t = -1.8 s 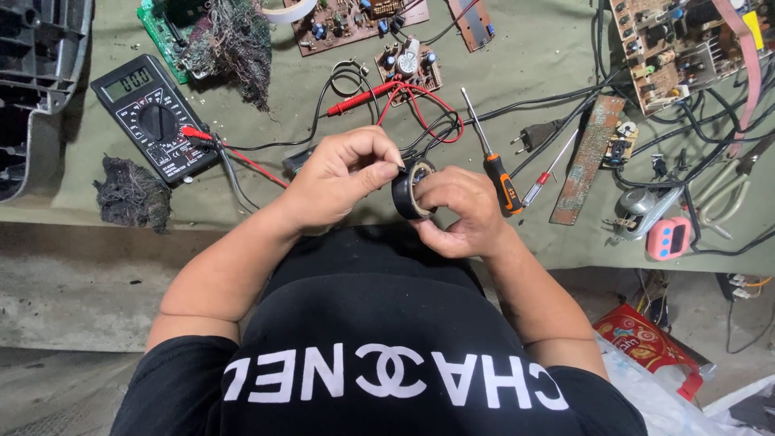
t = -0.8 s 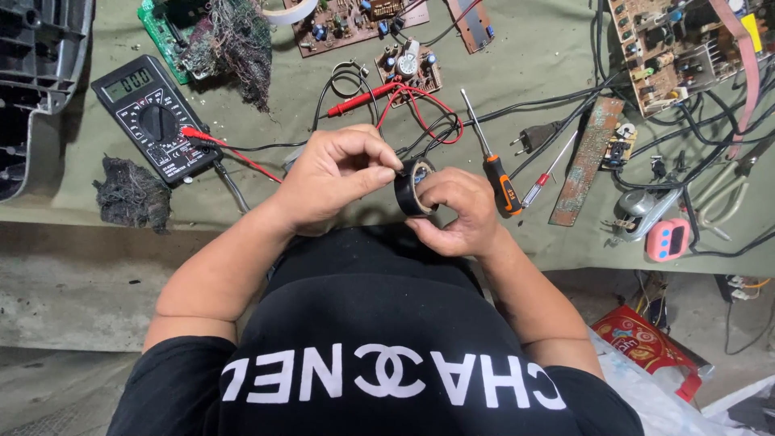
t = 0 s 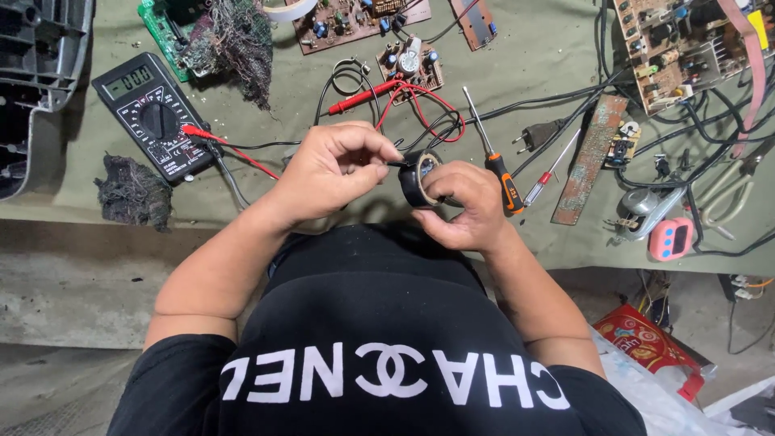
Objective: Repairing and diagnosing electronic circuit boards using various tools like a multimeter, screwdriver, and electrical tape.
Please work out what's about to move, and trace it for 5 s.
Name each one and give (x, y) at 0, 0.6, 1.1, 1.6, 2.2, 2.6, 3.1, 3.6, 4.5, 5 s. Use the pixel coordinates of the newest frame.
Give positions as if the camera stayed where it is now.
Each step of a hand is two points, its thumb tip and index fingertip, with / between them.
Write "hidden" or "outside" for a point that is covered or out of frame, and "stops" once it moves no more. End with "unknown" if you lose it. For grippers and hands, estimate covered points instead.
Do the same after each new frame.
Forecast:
roll of black electrical tape: (420, 179) (423, 157) (429, 138) (427, 139) (409, 154) (391, 121) (370, 106) (370, 126) (409, 143) (395, 140)
black cable with spliced end: (396, 163) (403, 168) (406, 160) (402, 156) (386, 141) (368, 108) (344, 84) (353, 107) (400, 149) (378, 120)
left hand: (389, 166)/(395, 159) (395, 169)/(401, 166) (398, 163)/(404, 160) (403, 156)/(405, 149) (388, 136)/(391, 140) (366, 109)/(364, 111) (340, 78)/(335, 80) (354, 110)/(354, 106) (409, 146)/(408, 148) (382, 119)/(381, 120)
right hand: (412, 208)/(427, 202) (427, 183)/(415, 171) (439, 165)/(419, 150) (434, 164)/(418, 155) (409, 183)/(405, 170) (465, 170)/(467, 155) (565, 197)/(564, 191) (492, 170)/(501, 158) (394, 172)/(405, 159) (465, 155)/(481, 135)

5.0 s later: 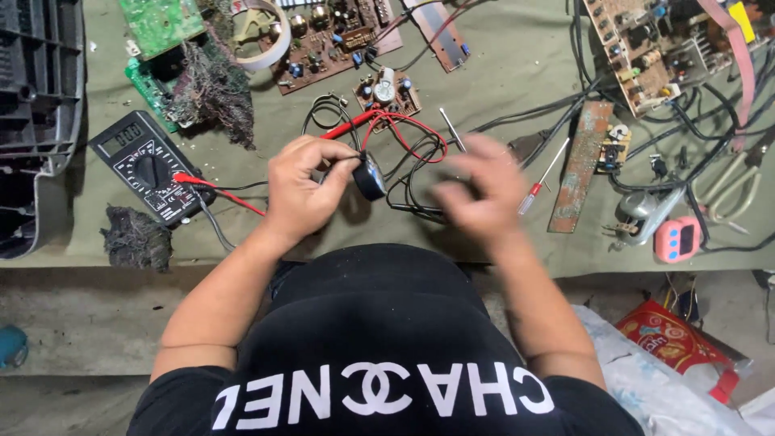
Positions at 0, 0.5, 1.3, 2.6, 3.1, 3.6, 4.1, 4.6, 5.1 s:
roll of black electrical tape: (369, 176) (346, 147) (352, 140) (343, 103) (357, 97) (365, 103) (366, 104) stops
large scissors with pale handles: (746, 170) (750, 167) outside (361, 202) (369, 201) (370, 201) stops
black cable with spliced end: (351, 159) (323, 132) (328, 133) (300, 149) (320, 153) (325, 157) (327, 158) stops
left hand: (354, 157)/(353, 159) (326, 135)/(325, 134) (326, 128)/(322, 130) (301, 106)/(300, 110) (321, 115)/(319, 117) (328, 123)/(326, 125) (331, 124)/(328, 128) (330, 122)/(331, 127) (338, 127)/(337, 131)
right hand: (444, 181)/(458, 159) (712, 189)/(726, 211) outside (381, 236)/(357, 219) (384, 235)/(361, 221) (391, 223)/(366, 226) (398, 235)/(363, 223) (396, 227)/(373, 229) (415, 236)/(364, 220)

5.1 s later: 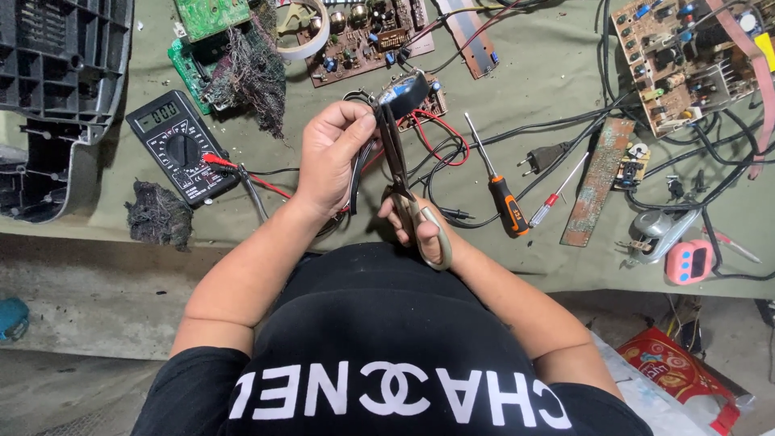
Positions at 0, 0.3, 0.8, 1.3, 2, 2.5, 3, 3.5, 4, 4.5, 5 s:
roll of black electrical tape: (404, 96) (411, 104) (405, 104) (401, 124) (396, 149) stops
large scissors with pale handles: (403, 191) (405, 190) (403, 191) (410, 189) (568, 127) stops
black cable with spliced end: (362, 148) (364, 153) (364, 152) (366, 162) (353, 139) (392, 170) (408, 182) (416, 187) (416, 187) (414, 205) (415, 185)
left hand: (372, 117)/(370, 122) (375, 121)/(373, 125) (372, 121)/(371, 124) (379, 130)/(377, 133) (358, 145)/(354, 130) (393, 171)/(395, 170) (395, 187)/(399, 186) (404, 191)/(408, 191) (408, 190)/(405, 196) (408, 206)/(408, 205) (409, 193)/(407, 190)
right hand: (436, 230)/(384, 214) (436, 222)/(387, 219) (421, 219)/(391, 221) (438, 232)/(393, 211) (548, 157)/(582, 136) (404, 205)/(396, 198) (422, 192)/(408, 191) (420, 197)/(418, 185) (425, 192)/(420, 183) (427, 203)/(419, 204) (447, 181)/(430, 179)

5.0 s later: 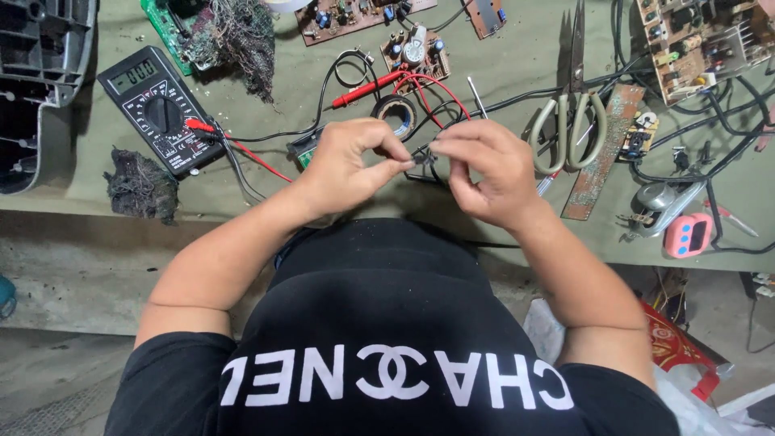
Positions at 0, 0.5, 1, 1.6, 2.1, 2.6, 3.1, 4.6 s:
black cable with spliced end: (417, 155) (414, 152) (420, 174) (416, 176) (403, 140) (418, 156) (419, 170) (413, 158)
left hand: (410, 164)/(408, 160) (400, 157)/(405, 169) (413, 177)/(416, 165) (410, 173)/(415, 177) (392, 142)/(396, 137) (404, 165)/(407, 159) (409, 170)/(409, 177) (404, 165)/(406, 158)
right hand: (450, 151)/(433, 149) (417, 157)/(423, 141) (425, 177)/(424, 173) (427, 164)/(425, 163) (412, 155)/(410, 147) (421, 157)/(422, 151) (424, 169)/(423, 172) (417, 155)/(416, 159)

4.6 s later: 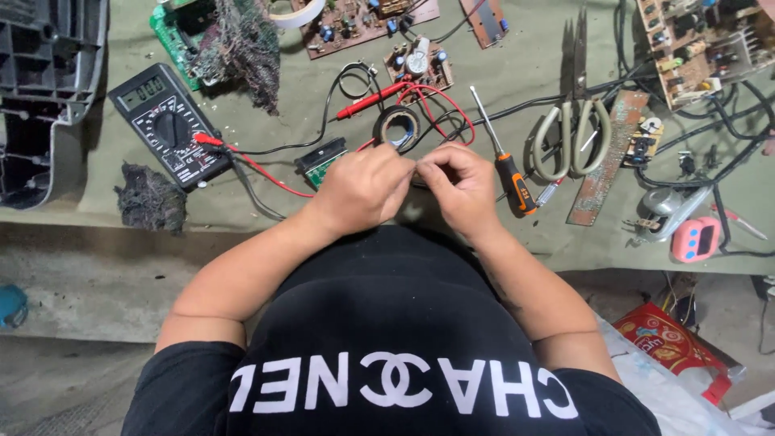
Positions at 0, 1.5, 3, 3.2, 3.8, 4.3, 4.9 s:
black cable with spliced end: (417, 166) (431, 162) (412, 150) (415, 153) (420, 160) (413, 155) (410, 145)
left hand: (408, 174)/(410, 166) (420, 172)/(424, 167) (406, 155)/(410, 150) (409, 157)/(415, 155) (412, 165)/(419, 163) (413, 160)/(420, 147) (399, 146)/(403, 142)
right hand: (421, 164)/(420, 167) (435, 160)/(433, 179) (417, 145)/(414, 144) (416, 151)/(417, 148) (423, 158)/(423, 158) (429, 152)/(429, 150) (421, 144)/(428, 123)

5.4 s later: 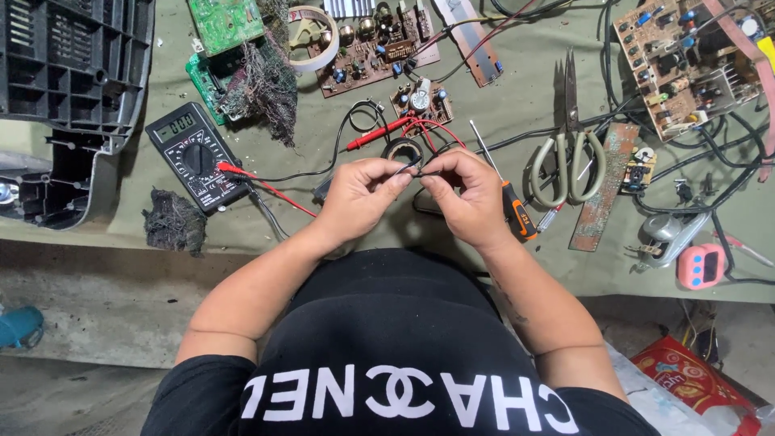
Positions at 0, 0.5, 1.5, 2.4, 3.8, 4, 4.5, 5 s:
black cable with spliced end: (413, 171) (410, 171) (437, 181) (399, 177) (395, 184) (391, 190) (374, 184) (382, 189)
short dark gray wire: (268, 214) (268, 214) (294, 191) (345, 167) (403, 188) (406, 195) (401, 182) (408, 188)
left hand: (408, 176)/(415, 170) (405, 177)/(411, 174) (287, 189)/(296, 178) (347, 175)/(354, 165) (397, 193)/(399, 188) (399, 197)/(403, 192) (393, 189)/(394, 184) (399, 192)/(400, 189)
right hand: (422, 174)/(423, 170) (417, 179)/(418, 173) (482, 158)/(484, 161) (433, 179)/(439, 154) (411, 189)/(416, 182) (415, 197)/(415, 190) (411, 200)/(416, 183) (414, 189)/(416, 195)

